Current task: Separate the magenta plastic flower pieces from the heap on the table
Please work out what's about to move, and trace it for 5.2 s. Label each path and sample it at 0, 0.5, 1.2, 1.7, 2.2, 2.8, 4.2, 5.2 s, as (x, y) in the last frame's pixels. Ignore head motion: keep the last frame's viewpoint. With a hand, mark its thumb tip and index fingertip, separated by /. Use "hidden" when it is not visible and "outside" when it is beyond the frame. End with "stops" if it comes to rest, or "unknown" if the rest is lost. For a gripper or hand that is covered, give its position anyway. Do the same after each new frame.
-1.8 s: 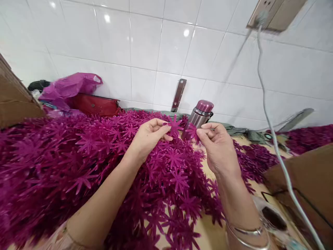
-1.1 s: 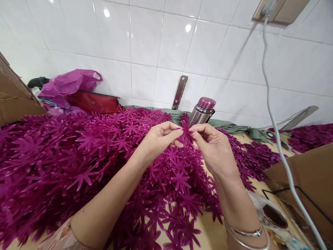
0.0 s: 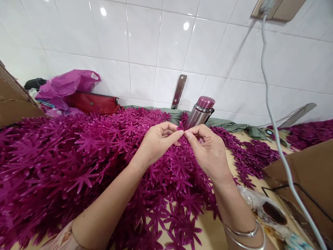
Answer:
magenta plastic flower piece: (182, 129) (184, 132) (183, 130) (174, 126) (183, 133) (185, 130) (188, 130) (178, 127)
left hand: (187, 132)/(182, 134) (185, 131)/(181, 134) (187, 128)/(184, 130) (176, 121)/(169, 125) (188, 132)/(182, 134) (185, 129)/(177, 132) (188, 135)/(185, 128) (177, 131)/(173, 117)
right hand: (187, 132)/(186, 138) (190, 130)/(189, 138) (190, 130)/(188, 137) (188, 141)/(193, 144) (188, 133)/(186, 137) (192, 130)/(191, 136) (188, 129)/(188, 137) (190, 129)/(192, 129)

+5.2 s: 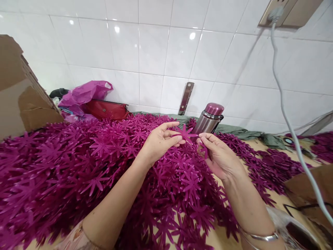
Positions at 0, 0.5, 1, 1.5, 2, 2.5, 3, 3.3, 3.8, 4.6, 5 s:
magenta plastic flower piece: (186, 134) (195, 145) (192, 142) (188, 140) (193, 139) (193, 138) (184, 135) (189, 139) (189, 138) (183, 139) (188, 141)
magenta plastic flower piece: hidden hidden hidden hidden hidden (199, 137) (206, 138) (206, 144) (207, 146) (221, 144) (210, 147)
left hand: (186, 138)/(181, 124) (179, 146)/(172, 145) (191, 144)/(191, 146) (190, 139)/(189, 143) (188, 141)/(184, 135) (195, 144)/(193, 143) (185, 136)/(180, 133) (189, 142)/(186, 137) (193, 140)/(187, 144) (184, 133)/(178, 135) (189, 139)/(187, 137)
right hand: (198, 137)/(200, 136) (197, 139)/(202, 134) (197, 136)/(203, 135) (191, 140)/(193, 140) (191, 140)/(197, 139) (192, 139)/(195, 146) (200, 135)/(203, 139) (191, 140)/(193, 143) (187, 142)/(190, 146) (200, 135)/(200, 138) (190, 141)/(190, 146)

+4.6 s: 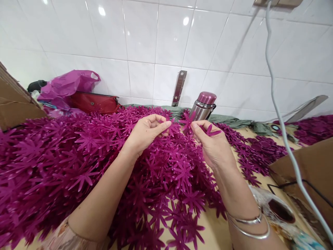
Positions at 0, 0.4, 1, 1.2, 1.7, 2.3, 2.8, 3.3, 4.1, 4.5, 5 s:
magenta plastic flower piece: (211, 131) (200, 134) (191, 131) (187, 131) (179, 132) (180, 131) (182, 132) (180, 131) hidden hidden hidden
left hand: (174, 122)/(169, 124) (179, 128)/(178, 126) (162, 126)/(164, 120) (159, 128)/(164, 117) (177, 135)/(176, 129) (180, 134)/(176, 127) (181, 138)/(183, 130) (176, 129)/(176, 129) (165, 113)/(161, 110) unknown
right hand: (191, 123)/(191, 127) (180, 129)/(181, 135) (183, 128)/(182, 125) (183, 136)/(183, 124) (174, 137)/(179, 123) (180, 130)/(181, 133) (178, 132)/(182, 139) (182, 132)/(189, 143) (173, 142)/(173, 144) (208, 188)/(199, 180) (292, 240)/(309, 227)

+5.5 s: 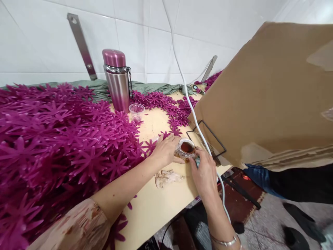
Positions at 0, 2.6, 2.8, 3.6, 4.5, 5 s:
plastic-wrapped cup of dark drink: (186, 149) hidden (192, 160) (188, 150) stops

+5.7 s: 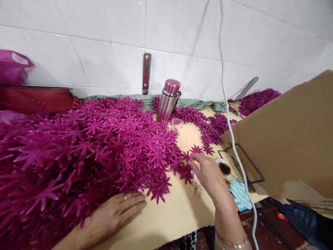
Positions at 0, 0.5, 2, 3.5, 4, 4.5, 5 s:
magenta plastic flower piece: hidden hidden hidden (159, 118) (153, 113) (150, 109) (142, 115)
left hand: (135, 214)/(151, 209) (176, 174)/(177, 160) (150, 157)/(152, 152) (156, 121)/(157, 114) (147, 109)/(143, 99) (145, 108)/(145, 95) (151, 113)/(150, 105)
right hand: (191, 158)/(188, 158) (193, 148)/(190, 146) (174, 140)/(172, 139) (163, 120)/(162, 106) (149, 123)/(143, 95) (149, 115)/(146, 117) (145, 127)/(138, 115)

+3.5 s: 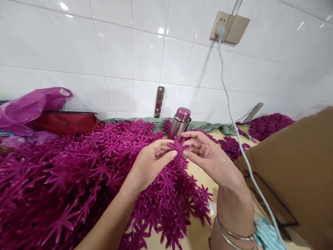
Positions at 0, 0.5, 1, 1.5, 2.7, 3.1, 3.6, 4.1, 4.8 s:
magenta plastic flower piece: (178, 148) (173, 144) (170, 140) (162, 144) (159, 139) (163, 140) stops
left hand: (176, 151)/(176, 143) (169, 142)/(164, 131) (166, 140)/(167, 128) (171, 143)/(169, 135) (160, 138)/(154, 132) (162, 138)/(156, 137) (161, 135)/(160, 137) (160, 135)/(160, 138) (163, 136)/(163, 140)
right hand: (183, 151)/(181, 137) (170, 153)/(166, 129) (169, 144)/(166, 146) (165, 156)/(158, 144) (182, 147)/(182, 153) (182, 134)/(175, 128) (170, 141)/(162, 135) (178, 139)/(170, 131) (174, 145)/(165, 137)

